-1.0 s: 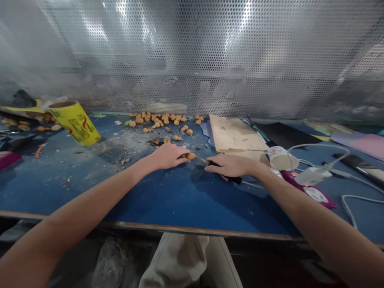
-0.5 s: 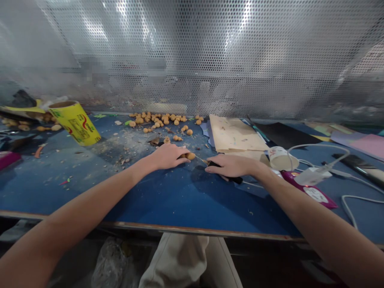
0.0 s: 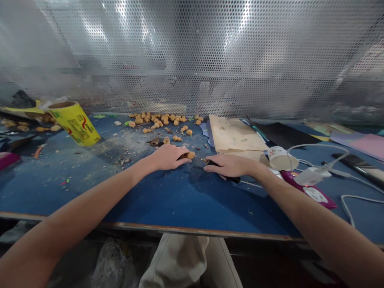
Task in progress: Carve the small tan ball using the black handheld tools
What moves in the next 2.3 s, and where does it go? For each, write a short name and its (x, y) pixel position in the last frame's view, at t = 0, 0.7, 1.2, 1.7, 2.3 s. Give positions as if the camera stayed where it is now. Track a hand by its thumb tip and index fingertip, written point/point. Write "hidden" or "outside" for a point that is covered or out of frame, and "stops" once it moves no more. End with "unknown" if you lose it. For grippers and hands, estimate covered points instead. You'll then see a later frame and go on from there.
black corded carving tool: (218, 166) (215, 156) stops
right hand: (203, 168)/(213, 171) (204, 160)/(206, 159) stops

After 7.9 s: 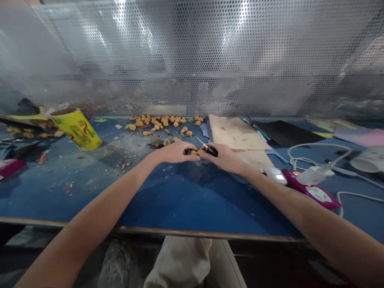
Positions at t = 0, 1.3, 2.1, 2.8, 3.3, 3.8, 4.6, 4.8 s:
small tan ball: (200, 152) (192, 155) stops
black corded carving tool: (212, 151) (215, 157) (216, 157) (216, 156) (216, 156) (219, 157) (225, 150) (225, 150)
left hand: (200, 158)/(196, 156) (194, 162)/(193, 157) stops
right hand: (199, 154)/(203, 154) (204, 158)/(215, 165) (205, 158)/(218, 165) (205, 159)/(218, 165) (204, 158)/(218, 165) (207, 161)/(216, 164) (216, 156)/(212, 149) (215, 156)/(212, 149)

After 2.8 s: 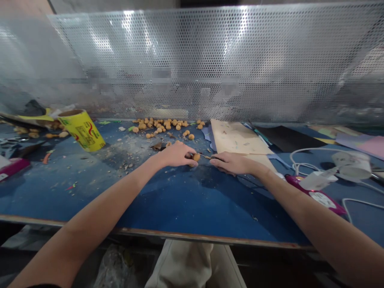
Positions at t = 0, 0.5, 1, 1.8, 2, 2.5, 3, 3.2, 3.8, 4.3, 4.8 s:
black corded carving tool: (218, 159) (219, 159) (221, 160) (227, 153) stops
right hand: (207, 162)/(221, 169) (207, 161)/(220, 168) (209, 164)/(218, 167) (218, 159)/(215, 153) stops

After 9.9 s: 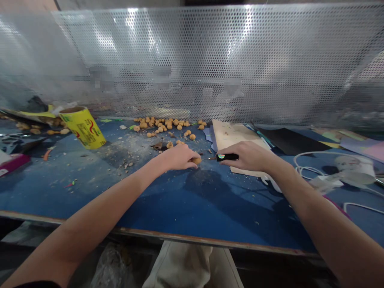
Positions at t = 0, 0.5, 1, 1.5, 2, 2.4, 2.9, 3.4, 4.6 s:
small tan ball: (197, 161) (197, 161) (197, 161) (197, 161) (197, 161) (197, 161) (197, 161) (196, 159) (193, 148)
black corded carving tool: (229, 157) (229, 158) (228, 157) (228, 157) (228, 157) (228, 158) (227, 158) (236, 143) hidden
left hand: (197, 166)/(191, 166) (196, 166)/(192, 166) (197, 166)/(191, 166) (197, 166)/(191, 166) (197, 166)/(191, 166) (197, 166)/(192, 166) (197, 166)/(193, 165) (196, 165)/(194, 162) (197, 156)/(190, 154)
right hand: (221, 161)/(217, 156) (221, 161)/(217, 156) (221, 161)/(216, 156) (221, 161)/(216, 157) (221, 162)/(215, 158) (220, 162)/(216, 157) (221, 162)/(215, 157) (227, 145)/(221, 135) unknown

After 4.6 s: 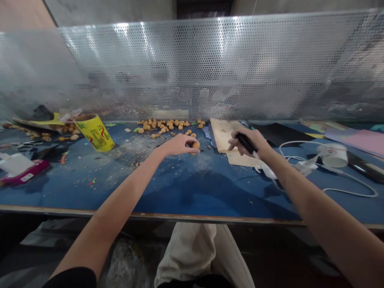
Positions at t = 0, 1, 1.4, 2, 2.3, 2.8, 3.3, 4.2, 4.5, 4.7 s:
small tan ball: (196, 146) (198, 156) stops
left hand: (200, 152)/(194, 151) (205, 162)/(194, 160) (204, 162)/(193, 160) (206, 162)/(192, 160) (207, 162)/(192, 159) stops

